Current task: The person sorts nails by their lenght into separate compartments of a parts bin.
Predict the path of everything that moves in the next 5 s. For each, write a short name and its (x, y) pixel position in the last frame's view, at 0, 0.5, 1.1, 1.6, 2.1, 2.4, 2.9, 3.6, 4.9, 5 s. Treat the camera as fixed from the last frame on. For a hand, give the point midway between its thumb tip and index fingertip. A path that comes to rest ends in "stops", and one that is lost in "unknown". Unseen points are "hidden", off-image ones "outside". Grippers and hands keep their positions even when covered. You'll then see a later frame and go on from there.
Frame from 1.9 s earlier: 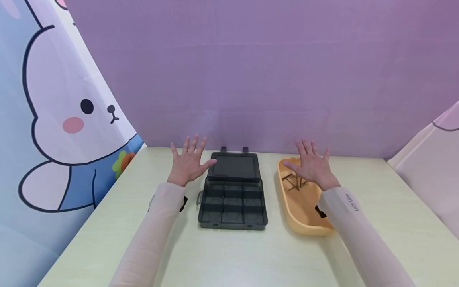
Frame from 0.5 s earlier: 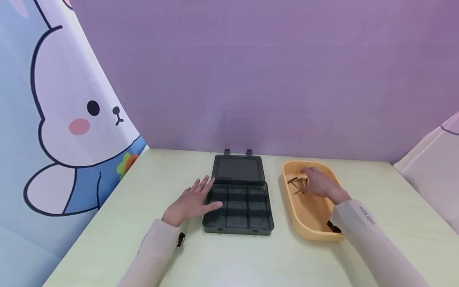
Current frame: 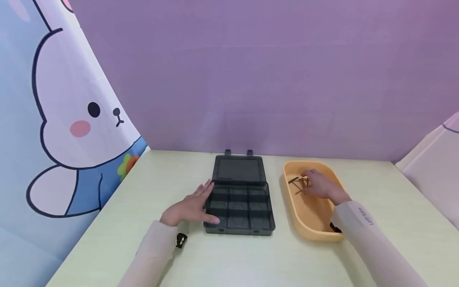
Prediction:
short silver nail: hidden hidden hidden hidden hidden hidden hidden (290, 182) (257, 207) (256, 208)
right hand: (300, 183) (302, 188) (304, 187) (305, 190) (306, 194) (306, 193) (303, 186) (290, 179) (258, 209) (258, 210)

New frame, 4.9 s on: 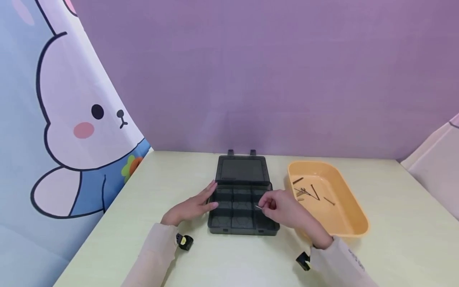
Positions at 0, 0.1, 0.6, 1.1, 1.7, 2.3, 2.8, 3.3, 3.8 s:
short silver nail: (259, 207) (259, 208) (266, 205) (264, 206) (262, 227) (262, 227) hidden hidden hidden
right hand: (261, 209) (260, 211) (268, 207) (267, 208) (268, 209) (290, 191) (305, 178) (309, 182) (309, 192)

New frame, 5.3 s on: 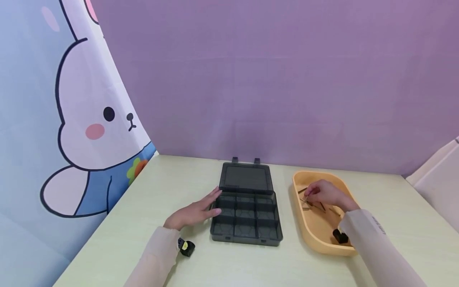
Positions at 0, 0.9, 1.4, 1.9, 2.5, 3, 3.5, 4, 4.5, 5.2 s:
short silver nail: (304, 200) (307, 192) (304, 194) (291, 192) (275, 204) (268, 216) (265, 229) (261, 241) stops
right hand: (305, 198) (306, 188) (303, 189) (290, 189) (273, 200) (267, 213) (263, 226) (264, 227) (265, 226) (278, 215)

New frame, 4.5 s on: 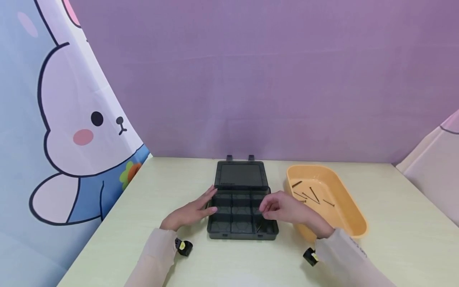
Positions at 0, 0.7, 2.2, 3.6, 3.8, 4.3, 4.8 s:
right hand: (261, 216) (273, 204) (300, 188) (301, 202) (301, 202) (303, 207) (304, 208)

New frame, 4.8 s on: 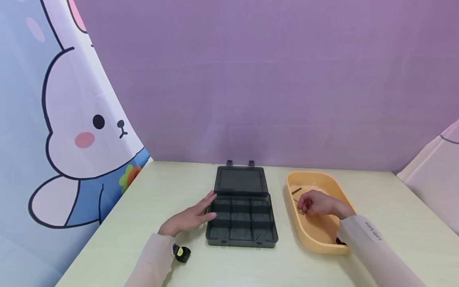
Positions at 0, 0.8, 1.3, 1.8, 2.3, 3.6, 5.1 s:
silver nail: (301, 212) (301, 212) (301, 212) (300, 211) (301, 211) (298, 202) (292, 199)
right hand: (304, 214) (304, 214) (303, 214) (304, 214) (303, 214) (301, 204) (292, 201)

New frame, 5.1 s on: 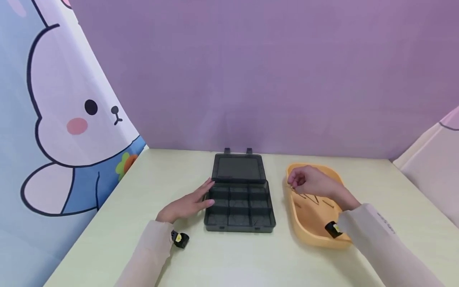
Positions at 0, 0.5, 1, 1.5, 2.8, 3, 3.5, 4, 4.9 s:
silver nail: (291, 187) (280, 188) (267, 202) (264, 210) (264, 216) stops
silver nail: (298, 205) (298, 205) (298, 205) (298, 205) (298, 205) (298, 205) (298, 205) (298, 205) (300, 194)
right hand: (291, 189) (284, 189) (272, 203) (268, 211) (292, 192) (296, 190) (298, 197) (296, 202) (300, 196)

